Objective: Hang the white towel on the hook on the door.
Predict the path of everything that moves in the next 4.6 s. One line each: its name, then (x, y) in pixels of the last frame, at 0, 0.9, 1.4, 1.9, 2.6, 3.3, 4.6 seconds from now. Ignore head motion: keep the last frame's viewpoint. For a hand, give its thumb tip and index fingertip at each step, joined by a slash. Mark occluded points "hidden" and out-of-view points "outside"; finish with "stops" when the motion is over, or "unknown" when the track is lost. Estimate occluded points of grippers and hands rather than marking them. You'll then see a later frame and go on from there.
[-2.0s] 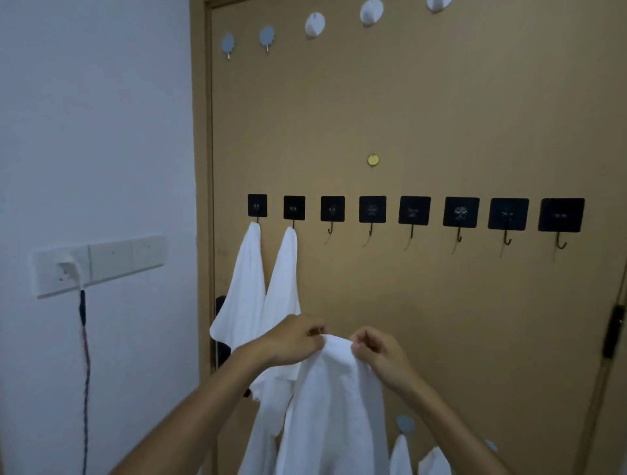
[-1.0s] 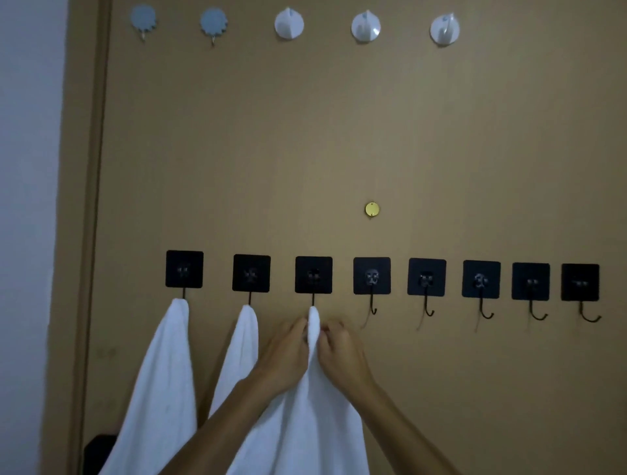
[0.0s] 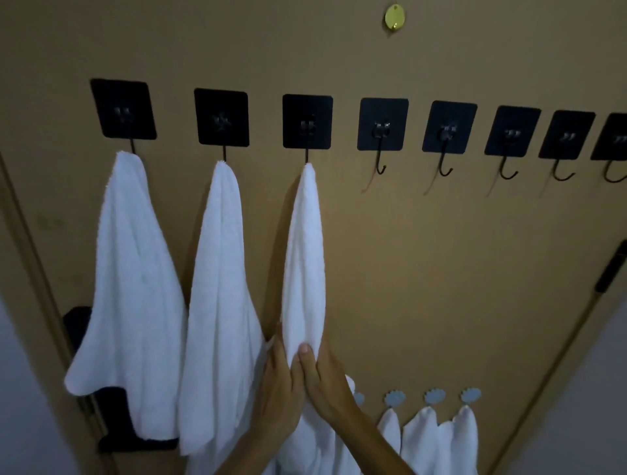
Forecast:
white towel: (306, 309) (289, 290) stops
left hand: (302, 352)/(282, 329) outside unknown
right hand: (301, 343)/(302, 340) outside unknown

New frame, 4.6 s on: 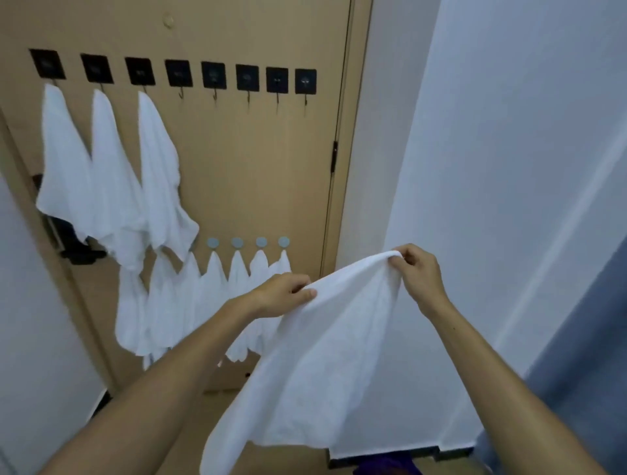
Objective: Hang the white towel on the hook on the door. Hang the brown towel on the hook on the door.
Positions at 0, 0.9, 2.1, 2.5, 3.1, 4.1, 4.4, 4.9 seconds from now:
white towel: (318, 362) (188, 264) (186, 151) (183, 163) (198, 177) hidden hidden hidden
left hand: (316, 287)/(299, 298) (170, 194)/(168, 201) (169, 95)/(174, 97) (179, 108)/(180, 108) (194, 180)/(185, 162) (412, 397)/(420, 395) (436, 432)/(450, 426) outside/(411, 473)
right hand: (392, 258)/(389, 262) (191, 207)/(193, 210) (197, 99)/(193, 97) (180, 113)/(185, 105) (197, 188)/(199, 191) (460, 429)/(456, 430) outside outside

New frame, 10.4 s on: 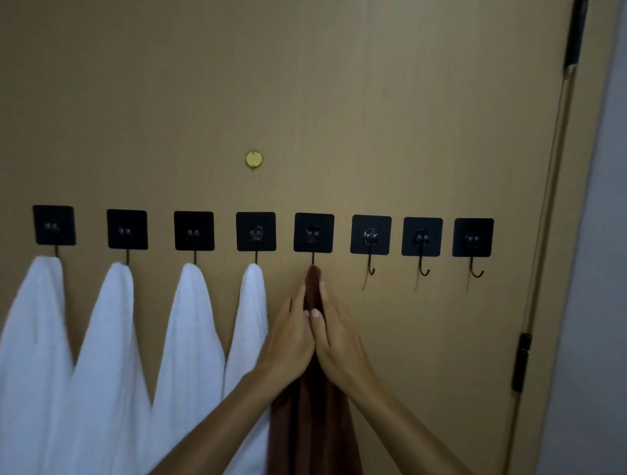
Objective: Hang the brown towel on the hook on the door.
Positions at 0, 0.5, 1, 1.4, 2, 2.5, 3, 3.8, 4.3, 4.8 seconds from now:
brown towel: (310, 378) (305, 396) (302, 369) stops

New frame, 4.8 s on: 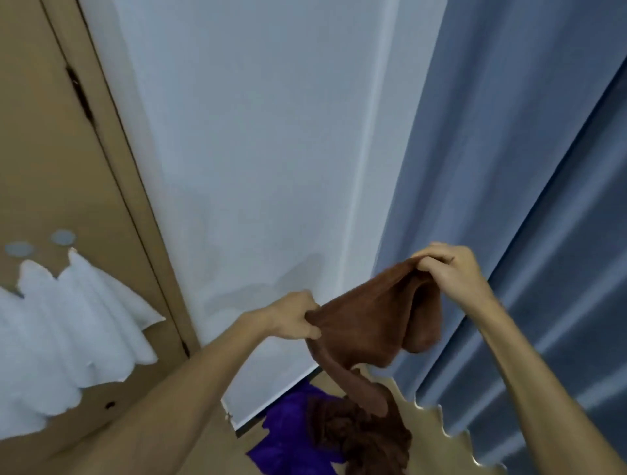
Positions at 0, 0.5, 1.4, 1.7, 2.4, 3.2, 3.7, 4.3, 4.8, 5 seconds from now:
brown towel: (372, 328) (152, 371) outside outside (12, 252) outside outside outside outside outside
left hand: (318, 333)/(308, 329) (138, 283)/(101, 275) outside outside outside outside outside outside outside outside
right hand: (421, 264)/(401, 265) (149, 276)/(141, 278) outside outside outside outside outside outside outside (15, 247)/(5, 249)

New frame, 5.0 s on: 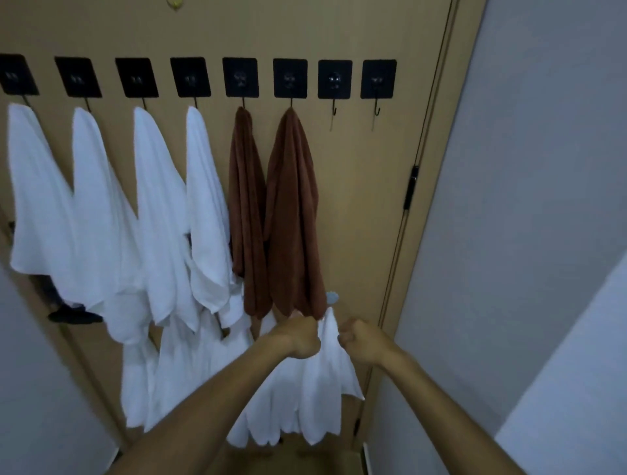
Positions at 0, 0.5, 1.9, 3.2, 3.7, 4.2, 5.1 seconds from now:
left hand: (313, 333)/(310, 334) outside outside outside outside unknown
right hand: (342, 334)/(344, 342) outside outside outside unknown

